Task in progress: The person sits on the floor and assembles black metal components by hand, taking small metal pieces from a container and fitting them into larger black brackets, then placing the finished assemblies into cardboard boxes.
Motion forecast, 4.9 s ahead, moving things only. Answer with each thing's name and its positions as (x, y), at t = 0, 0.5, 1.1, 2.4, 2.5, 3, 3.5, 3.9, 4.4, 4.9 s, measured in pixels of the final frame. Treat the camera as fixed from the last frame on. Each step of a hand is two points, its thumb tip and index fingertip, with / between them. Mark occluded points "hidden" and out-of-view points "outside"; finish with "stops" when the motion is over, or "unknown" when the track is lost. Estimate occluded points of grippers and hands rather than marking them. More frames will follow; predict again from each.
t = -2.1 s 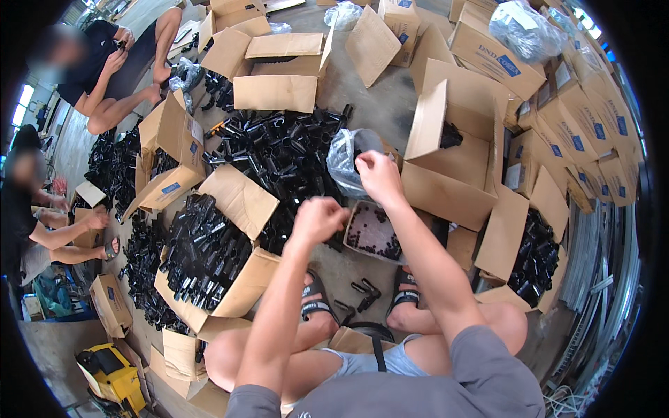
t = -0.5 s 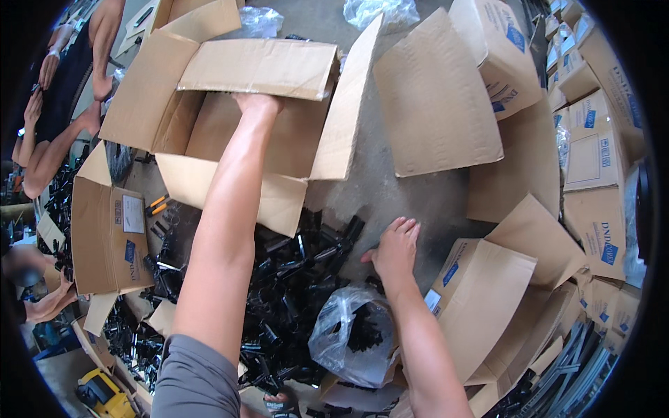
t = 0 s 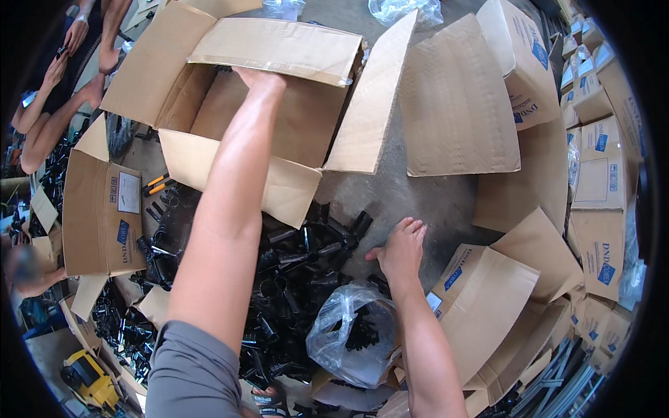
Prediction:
stack of black metal bracket halves: hidden hidden (241, 372) (288, 380) (293, 383) stops
stack of black metal bracket halves: hidden hidden hidden (478, 279) (474, 277) (465, 296) (494, 370) outside (332, 413) outside
left hand: (284, 43)/(259, 27) (323, 76)/(303, 39) outside/(278, 361) (300, 398)/(306, 385) (301, 402)/(308, 387) (296, 413)/(302, 407) (303, 408)/(311, 402) outside outside unknown
right hand: (368, 255)/(410, 217) (369, 255)/(412, 217) (365, 246)/(402, 214) (475, 265)/(498, 261) (476, 261)/(496, 259) (470, 283)/(487, 273) (520, 319)/(511, 315) outside (341, 401)/(347, 391) (313, 386)/(320, 376)

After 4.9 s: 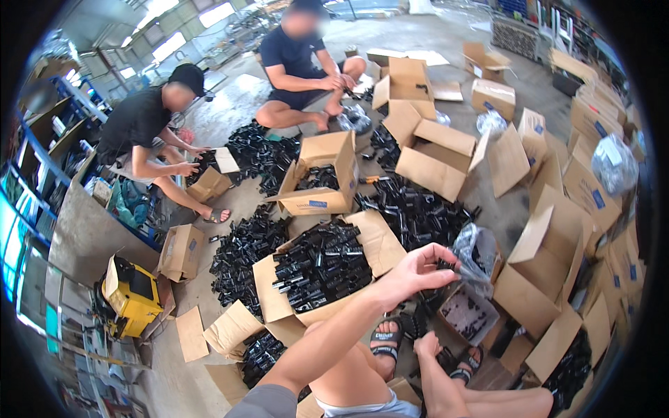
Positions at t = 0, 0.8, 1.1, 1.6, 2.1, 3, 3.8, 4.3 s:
black metal pipe joint bracket: (446, 265) (428, 275) (439, 278) (457, 280) (457, 280) (457, 286) (470, 274) (458, 261)
left hand: (448, 275)/(450, 259) (432, 276)/(424, 269) (438, 259)/(441, 267) (447, 283)/(453, 268) (455, 290)/(453, 269) (453, 291)/(457, 270) (463, 300)/(456, 293) (450, 284)/(450, 273)
right hand: (420, 340)/(427, 334) (437, 333)/(443, 332) (466, 292)/(467, 289) (479, 287)/(477, 283) (471, 284)/(474, 275) (470, 290)/(477, 277) (479, 278)/(485, 267) (503, 259)/(498, 248)

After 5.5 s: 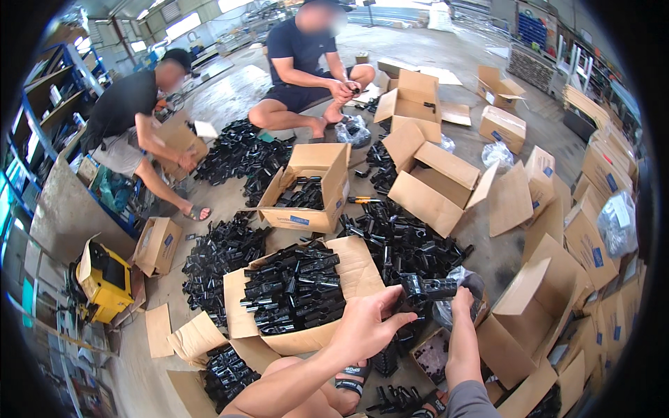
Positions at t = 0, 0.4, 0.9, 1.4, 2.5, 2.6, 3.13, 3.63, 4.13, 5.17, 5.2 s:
black metal pipe joint bracket: (423, 292) (425, 292) (431, 291) (448, 316) (459, 332) (461, 334) (456, 338) (440, 318) (438, 321) (444, 311) (442, 306)
small black bolt: hidden hidden (485, 286) (466, 315) hidden hidden hidden hidden hidden hidden hidden
left hand: (413, 314)/(406, 290) (411, 316)/(405, 292) (414, 319)/(413, 299) (438, 338)/(437, 310) (448, 361)/(464, 305) (450, 360)/(466, 312) (453, 332)/(461, 319) (435, 307)/(442, 293) (433, 316)/(435, 301) (443, 312)/(442, 295) (437, 312)/(436, 295)
right hand: (458, 292)/(457, 294) (462, 291)/(460, 293) (492, 288)/(495, 282) (476, 322)/(480, 317) (472, 339)/(478, 316) (472, 341)/(478, 318) (474, 338)/(487, 312) (446, 360)/(448, 357) (425, 363)/(429, 358) (455, 339)/(455, 336) (456, 335)/(455, 330)

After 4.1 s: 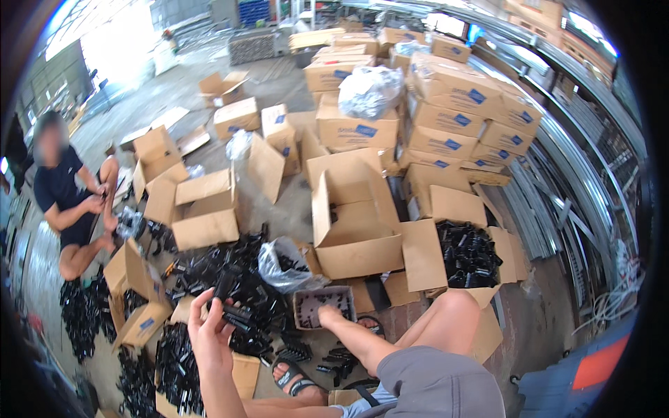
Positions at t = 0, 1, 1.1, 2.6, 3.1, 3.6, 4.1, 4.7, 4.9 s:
black metal pipe joint bracket: (227, 300) (216, 292) (213, 290) (207, 286) (213, 284) stops
left hand: (216, 301)/(211, 291) (213, 293)/(207, 283) (212, 296)/(206, 287) (212, 298)/(195, 285) (217, 300)/(200, 287) stops
right hand: (325, 320)/(324, 314) (301, 290)/(300, 288) (292, 289)/(289, 286) (221, 287)/(221, 285) (227, 289)/(225, 282) (228, 290)/(225, 284) (232, 287)/(227, 284) (232, 285)/(227, 278) (231, 288)/(228, 277)

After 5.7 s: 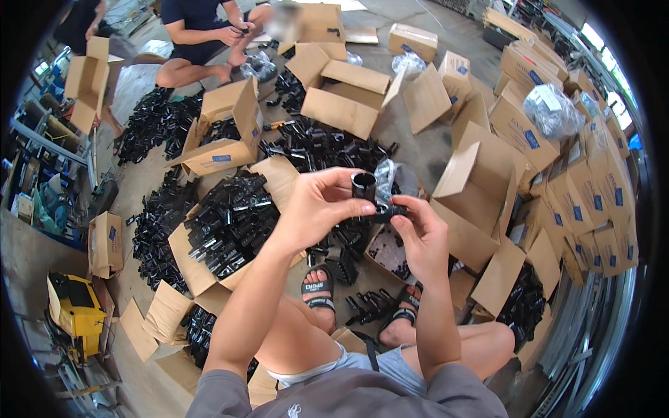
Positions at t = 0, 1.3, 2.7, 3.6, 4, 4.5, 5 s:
black metal pipe joint bracket: (373, 201) (351, 177) (331, 155) (367, 171) (375, 187) (373, 193) (360, 184)
left hand: (368, 209)/(371, 178) (347, 189)/(338, 160) (301, 143)/(311, 150) (359, 174)/(349, 144) (375, 210)/(372, 167) (360, 183)/(368, 182) (347, 172)/(350, 170)
right hand: (391, 218)/(396, 201) (395, 191)/(396, 192) (365, 184)/(368, 172) (389, 186)/(387, 175) (395, 185)/(384, 181) (386, 187)/(389, 177) (393, 247)/(393, 243)

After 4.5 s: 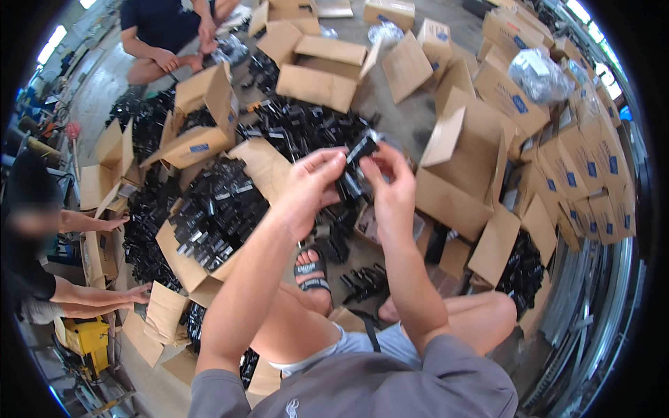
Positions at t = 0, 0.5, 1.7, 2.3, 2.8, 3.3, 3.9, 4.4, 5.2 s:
black metal pipe joint bracket: (355, 165) (339, 156) (326, 151) (334, 146) (342, 142) (353, 139) (347, 138) (342, 141) (353, 141)
left hand: (340, 156)/(349, 153) (325, 144)/(328, 142) (316, 141)/(317, 136) (329, 138)/(324, 128) (336, 144)/(331, 130) (346, 144)/(338, 130) (340, 145)/(329, 129) (339, 146)/(330, 130) (348, 150)/(340, 132)
right hand: (369, 157)/(372, 147) (383, 220)/(383, 215) (371, 221)/(373, 218) (376, 183)/(377, 177) (354, 152)/(354, 141) (366, 145)/(361, 139) (365, 146)/(359, 137) (361, 148)/(358, 139) (366, 153)/(362, 148)

